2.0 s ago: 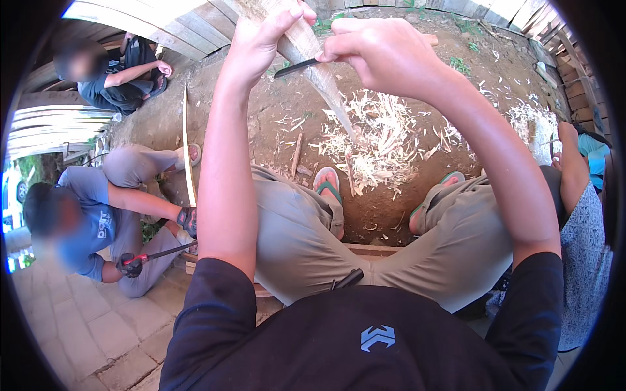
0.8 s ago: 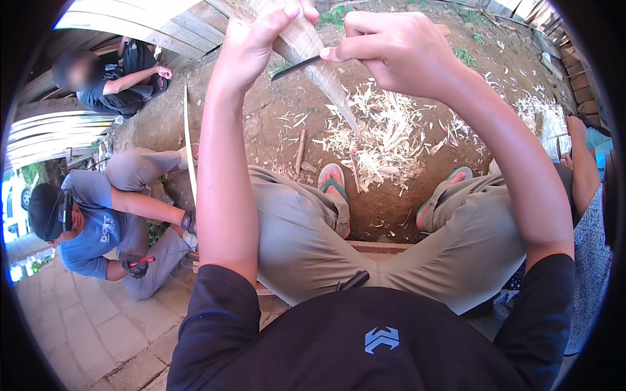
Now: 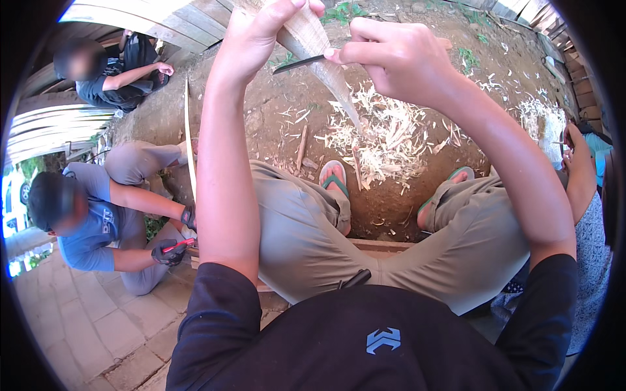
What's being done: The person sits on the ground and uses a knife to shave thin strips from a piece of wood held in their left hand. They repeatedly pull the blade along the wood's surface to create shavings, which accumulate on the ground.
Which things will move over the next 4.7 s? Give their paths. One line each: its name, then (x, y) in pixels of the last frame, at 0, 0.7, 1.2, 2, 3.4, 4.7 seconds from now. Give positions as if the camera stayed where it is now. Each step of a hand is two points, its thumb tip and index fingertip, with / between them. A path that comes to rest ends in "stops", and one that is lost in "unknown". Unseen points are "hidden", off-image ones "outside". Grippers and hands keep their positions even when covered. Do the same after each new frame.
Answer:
knife with dark blade: (313, 60) (311, 67) (306, 62) (309, 72) (320, 76) (329, 63)
left hand: outside outside (304, 0)/outside (314, 3)/(321, 1) (301, 1)/(313, 1) outside/(309, 1)
right hand: (360, 50)/(338, 56) (360, 54)/(330, 60) (355, 61)/(330, 64) (350, 68)/(332, 68) (353, 70)/(340, 68) (368, 58)/(358, 60)

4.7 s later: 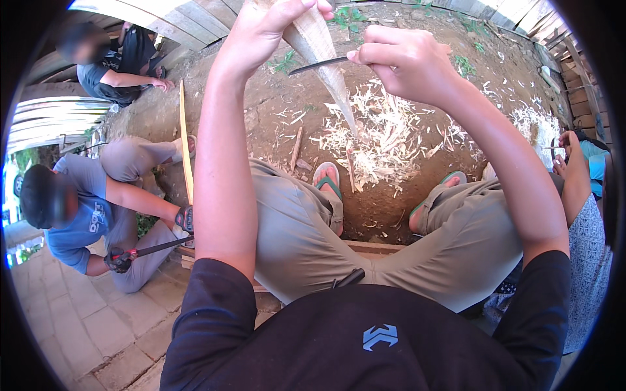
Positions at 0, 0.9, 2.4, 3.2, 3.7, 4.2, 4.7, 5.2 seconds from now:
long tapered piece of wood: (313, 44) (308, 38) outside outside outside outside outside (289, 44)
knife with dark blade: (333, 62) (381, 82) (319, 60) (318, 63) (326, 71) (322, 61) (317, 57) (316, 64)
left hand: outside/(318, 1) outside outside outside outside outside outside outside
right hand: (370, 59)/(362, 60) (401, 75)/(401, 68) (339, 89)/(327, 82) (342, 85)/(333, 92) (338, 88)/(332, 89) (339, 79)/(329, 80) (335, 84)/(327, 77) (418, 98)/(413, 89)

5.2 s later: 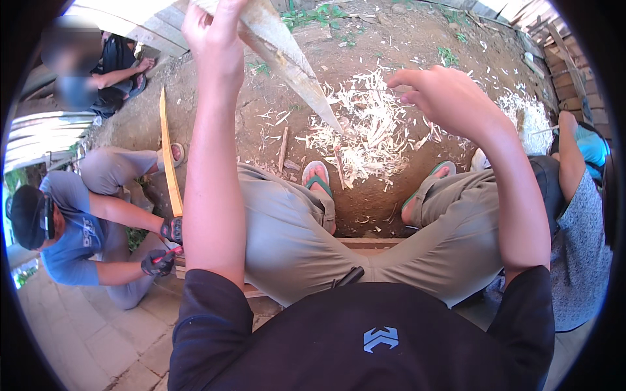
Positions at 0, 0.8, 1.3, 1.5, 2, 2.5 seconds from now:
long tapered piece of wood: (277, 44) (284, 66) (283, 62) (278, 68) (279, 69) (280, 74)
right hand: (409, 93)/(402, 85) (349, 69)/(315, 67) (350, 68)/(317, 69) (343, 64)/(315, 63) (348, 61)/(320, 59) (347, 67)/(319, 69)

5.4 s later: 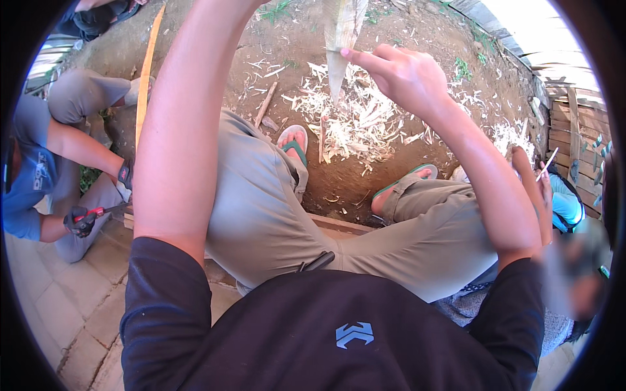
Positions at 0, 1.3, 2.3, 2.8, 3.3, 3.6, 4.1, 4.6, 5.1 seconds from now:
long tapered piece of wood: (342, 29) (348, 7) (337, 9) (338, 18) (346, 22) stops
knife with dark blade: (335, 50) outside (341, 26) (342, 52) (338, 57) (337, 47) (335, 53) (336, 61) (334, 62)
right hand: (376, 58)/(344, 48) (383, 26)/(364, 10) (391, 48)/(365, 35) (386, 53)/(355, 45) (378, 65)/(347, 55) (375, 65)/(346, 51) (376, 65)/(345, 53) (375, 71)/(344, 59) (368, 77)/(340, 63)

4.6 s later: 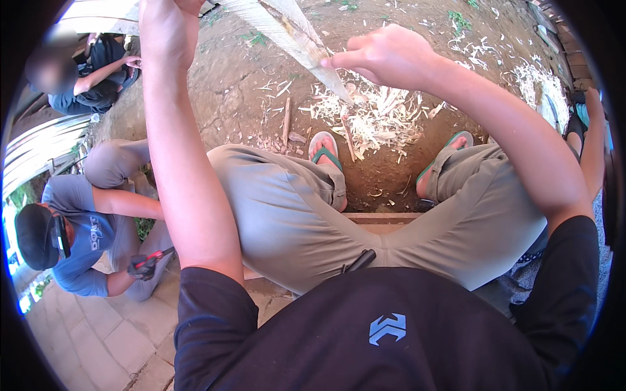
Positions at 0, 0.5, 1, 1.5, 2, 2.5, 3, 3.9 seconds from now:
long tapered piece of wood: (291, 31) (296, 34) (286, 32) (292, 29) (289, 31) (289, 30) (304, 35) (288, 24)
knife with dark blade: (316, 66) (314, 67) (297, 49) (307, 60) (307, 60) (309, 63) (311, 56) (316, 40)
right hand: (358, 60)/(321, 62) (354, 68)/(318, 67) (345, 54)/(309, 53) (348, 59)/(315, 62) (347, 66)/(313, 65) (348, 66)/(314, 67) (358, 75)/(331, 77) (368, 44)/(335, 44)

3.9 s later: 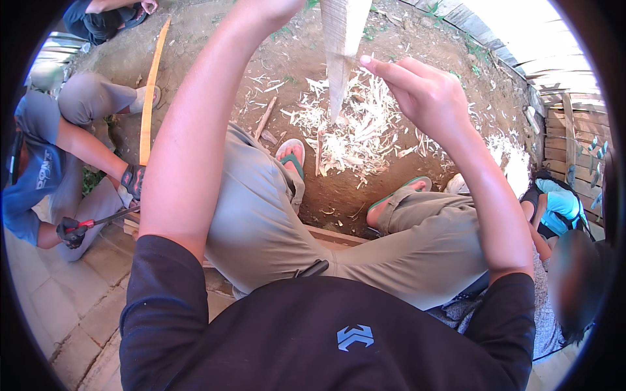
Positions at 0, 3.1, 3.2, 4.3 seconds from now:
long tapered piece of wood: (341, 34) (350, 14) (348, 16) (344, 32)
knife with dark blade: (350, 57) (341, 65) (340, 74) (348, 43)
right hand: (389, 79)/(365, 68) (380, 78)/(350, 68) (379, 79)/(350, 69) (391, 63)/(364, 52)

